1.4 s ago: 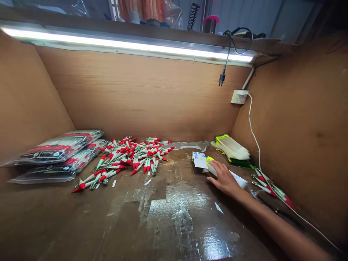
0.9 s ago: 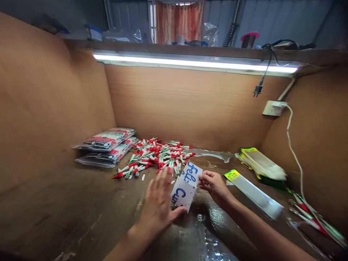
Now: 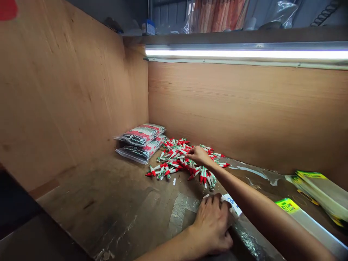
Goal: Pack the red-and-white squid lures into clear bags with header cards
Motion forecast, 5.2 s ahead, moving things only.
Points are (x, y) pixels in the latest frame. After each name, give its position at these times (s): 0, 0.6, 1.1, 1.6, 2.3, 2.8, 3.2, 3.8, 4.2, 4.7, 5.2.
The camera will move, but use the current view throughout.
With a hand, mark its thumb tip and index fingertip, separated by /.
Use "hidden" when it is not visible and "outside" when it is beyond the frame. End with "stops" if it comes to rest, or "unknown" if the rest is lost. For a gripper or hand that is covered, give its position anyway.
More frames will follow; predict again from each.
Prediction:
white paper sleeve with blue lettering: (228, 204) (241, 217) (249, 224) (243, 226) (250, 236) (246, 228) (249, 226) (241, 224) (247, 228) stops
red-and-white squid lure: (185, 153) (258, 198) (262, 229) hidden hidden (258, 243) (259, 240) (258, 241) stops
red-and-white squid lure: hidden hidden hidden hidden (203, 158) (266, 190) (273, 204) (253, 232) stops
red-and-white squid lure: hidden hidden hidden hidden hidden hidden hidden hidden hidden (211, 157) (229, 165)
left hand: (231, 237)/(230, 207) (232, 233)/(237, 201) (236, 236)/(247, 203) (238, 249)/(248, 207) (240, 256)/(246, 216) (232, 246)/(246, 210) (234, 241)/(245, 206) (236, 241)/(245, 205) (239, 253)/(244, 207) (240, 252)/(243, 203) (238, 253)/(244, 206)
right hand: (185, 155)/(189, 158) (271, 209)/(261, 213) (271, 235)/(264, 230) (261, 229)/(256, 233) (203, 161)/(202, 162) (283, 196)/(278, 189) (292, 205)/(283, 212) (254, 232)/(247, 230) (246, 192)/(240, 191) (212, 156)/(215, 155) (232, 157)/(232, 161)

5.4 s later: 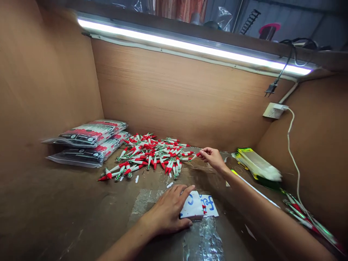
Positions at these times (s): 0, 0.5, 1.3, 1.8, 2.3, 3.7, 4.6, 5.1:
red-and-white squid lure: (195, 156) (191, 168) (215, 192) (208, 197) (205, 202) stops
red-and-white squid lure: hidden hidden hidden hidden hidden (222, 174) (204, 199) (204, 199)
red-and-white squid lure: hidden hidden (208, 163) (208, 163) (208, 163) (208, 163) (208, 163) (193, 161)
left hand: (190, 228)/(197, 188) (190, 228)/(197, 190) (190, 220)/(198, 189) (191, 220)/(198, 189) (191, 220)/(200, 194) (189, 225)/(197, 192) (189, 220)/(198, 197) (188, 222)/(196, 197)
right hand: (200, 151)/(200, 153) (196, 163)/(197, 163) (223, 183)/(222, 190) (215, 196)/(212, 194) (207, 203)/(201, 204) (226, 177)/(217, 173) (203, 197)/(199, 197) (194, 164)/(193, 165)

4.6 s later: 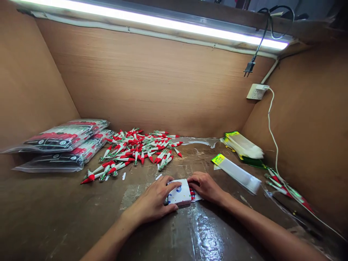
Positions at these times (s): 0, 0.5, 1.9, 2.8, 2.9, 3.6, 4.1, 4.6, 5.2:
clear bag with yellow header card: (237, 173) (237, 173) (237, 173) (237, 173) (237, 173) (237, 168) (196, 172) (179, 183) (168, 181)
red-and-white squid lure: (177, 152) (175, 152) (199, 179) (192, 181) (193, 181) (194, 181) (193, 183) hidden hidden
left hand: (175, 208)/(183, 185) (175, 210)/(181, 185) (175, 206)/(183, 184) (175, 207)/(183, 185) (175, 207)/(183, 185) (177, 207)/(183, 183) (173, 177)/(180, 171) (174, 178)/(172, 180) (159, 173)/(157, 176)
right hand: (189, 185)/(186, 185) (180, 154)/(181, 155) (204, 180)/(200, 179) (194, 181)/(187, 170) (196, 177)/(191, 172) (226, 167)/(225, 167) (200, 177)/(195, 176) (199, 179)/(194, 171) (201, 182)/(190, 181)

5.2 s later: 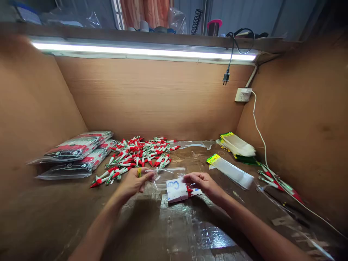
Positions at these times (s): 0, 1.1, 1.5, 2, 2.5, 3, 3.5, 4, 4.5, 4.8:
white paper sleeve with blue lettering: (181, 190) (224, 198) (205, 200) (200, 206) (191, 207) (190, 208) (181, 207) (183, 203) (184, 200) (185, 200)
clear bag with yellow header card: (162, 178) (161, 186) (164, 190) (165, 195) (159, 200) (158, 203) (151, 202) (155, 197) stops
red-and-white squid lure: hidden hidden hidden (195, 193) (185, 196) (183, 197) hidden hidden hidden hidden
red-and-white squid lure: hidden hidden hidden (197, 199) (187, 202) (184, 203) hidden hidden hidden hidden
red-and-white squid lure: hidden hidden hidden (197, 205) (187, 207) (184, 208) hidden hidden hidden hidden
red-and-white squid lure: hidden hidden hidden (195, 211) (186, 212) (184, 214) hidden hidden hidden hidden
red-and-white squid lure: hidden hidden hidden (194, 216) (186, 217) (184, 220) hidden hidden hidden hidden
left hand: (155, 172)/(155, 176) (156, 179)/(155, 187) (161, 183)/(159, 191) (164, 188)/(162, 195) (169, 197)/(173, 181) (181, 190)/(182, 191) (180, 190)/(181, 191) (176, 209)/(183, 187) (180, 215)/(183, 184) (181, 217)/(184, 186)
right hand: (190, 177)/(183, 179) (221, 207)/(228, 181) (212, 215)/(212, 184) (210, 222)/(203, 188) (201, 224)/(195, 187) (199, 230)/(195, 187) (188, 224)/(184, 186) (189, 219)/(183, 198) (189, 215)/(183, 198) (193, 215)/(186, 189)

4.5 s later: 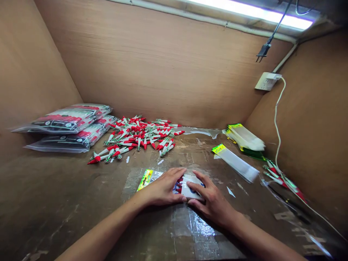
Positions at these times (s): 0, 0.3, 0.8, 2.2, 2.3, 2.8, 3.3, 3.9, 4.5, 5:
white paper sleeve with blue lettering: (189, 187) (191, 188) (190, 185) (185, 154) (194, 139) (211, 148) stops
clear bag with yellow header card: (162, 184) (162, 183) (163, 180) (195, 198) (194, 200) (191, 195) (196, 181) (198, 183) (198, 185) (197, 195)
red-and-white squid lure: hidden hidden hidden (203, 192) (201, 193) (197, 185) (205, 171) (204, 171) (206, 179) (207, 191)
red-and-white squid lure: hidden hidden hidden (199, 194) (197, 193) (194, 187) (201, 171) (200, 171) (203, 179) (202, 191)
red-and-white squid lure: hidden hidden hidden (194, 195) (193, 195) (191, 189) (197, 170) (196, 171) (198, 179) (198, 190)
red-and-white squid lure: hidden hidden hidden (190, 195) (188, 195) (186, 190) (193, 170) (193, 170) (195, 178) (194, 189)
red-and-white squid lure: hidden hidden hidden (186, 197) (184, 197) (183, 193) (189, 171) (189, 171) (191, 178) (189, 188)
left hand: (185, 202)/(189, 171) (186, 203)/(191, 173) (193, 210)/(197, 171) (178, 154)/(198, 161) (182, 159)/(196, 158) (181, 154)/(192, 147) (200, 175)/(198, 173) (202, 175)/(199, 172) (202, 177)/(201, 173) (199, 167)/(198, 175)
right hand: (193, 202)/(189, 185) (198, 202)/(193, 176) (194, 202)/(199, 167) (197, 140)/(190, 141) (207, 130)/(200, 131) (194, 188)/(190, 185) (200, 177)/(196, 173) (200, 175)/(196, 172) (205, 165)/(201, 161) (204, 166)/(205, 174)

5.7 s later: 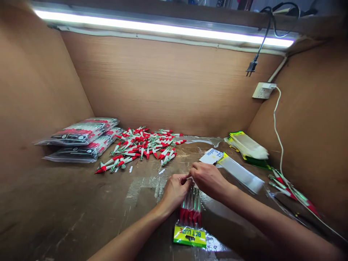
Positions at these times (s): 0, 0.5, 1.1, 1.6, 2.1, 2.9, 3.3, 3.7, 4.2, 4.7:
clear bag with yellow header card: (190, 215) (196, 207) (194, 199) (191, 205) (191, 206) (191, 211) (191, 213) (192, 215) (192, 216) (194, 220)
red-and-white squid lure: (198, 210) (205, 202) (202, 194) (199, 200) (199, 200) (199, 207) (200, 210) (200, 212) (200, 213) (202, 214)
red-and-white squid lure: (195, 209) (200, 202) (198, 194) (195, 200) (195, 200) (194, 207) (195, 210) (196, 212) stops
red-and-white squid lure: (191, 209) (196, 202) (194, 193) (191, 200) (191, 200) (190, 207) (191, 211) (191, 213) stops
red-and-white squid lure: (186, 209) (192, 201) (190, 193) (187, 200) (186, 200) (185, 207) (186, 211) (186, 213) stops
red-and-white squid lure: (183, 208) (188, 201) (186, 193) (183, 200) (183, 200) (181, 208) (182, 211) (182, 214) stops
thin clear adhesive backing strip: (190, 176) (219, 164) hidden hidden hidden hidden hidden hidden hidden hidden
left hand: (193, 179)/(198, 180) (196, 177)/(196, 172) (193, 171)/(194, 167) (191, 177)/(190, 178) (189, 180)/(188, 181) (191, 198)/(190, 186) (189, 199)/(188, 188) (189, 200)/(188, 190) (189, 199)/(186, 194) (187, 225)/(186, 204)
right hand: (195, 174)/(195, 178) (228, 157)/(226, 159) (239, 191)/(231, 183) (194, 178)/(194, 181) (194, 180)/(192, 181) (195, 186)/(193, 188) (197, 194)/(191, 190) (199, 196)/(193, 196) (203, 201)/(193, 197) (210, 197)/(200, 194)

